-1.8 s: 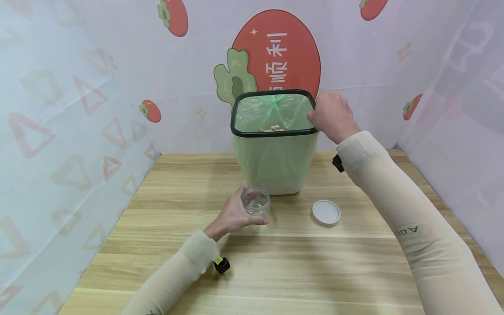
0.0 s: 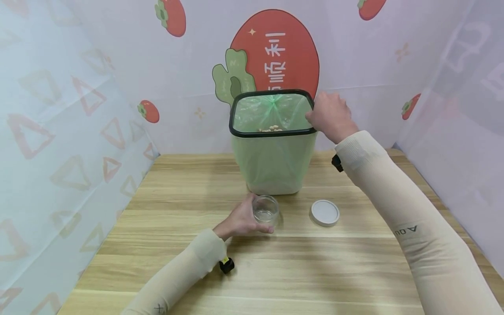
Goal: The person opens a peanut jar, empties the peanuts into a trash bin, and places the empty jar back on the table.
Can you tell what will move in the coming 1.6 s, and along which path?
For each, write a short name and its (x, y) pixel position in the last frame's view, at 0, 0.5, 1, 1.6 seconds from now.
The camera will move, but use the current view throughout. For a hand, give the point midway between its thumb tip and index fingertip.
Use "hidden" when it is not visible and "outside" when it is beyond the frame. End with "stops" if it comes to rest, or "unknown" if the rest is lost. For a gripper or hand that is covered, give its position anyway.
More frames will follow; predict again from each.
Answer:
left hand: (265, 212) (264, 216) (265, 214) (250, 200)
right hand: (313, 116) (312, 116) (314, 112) (323, 109)

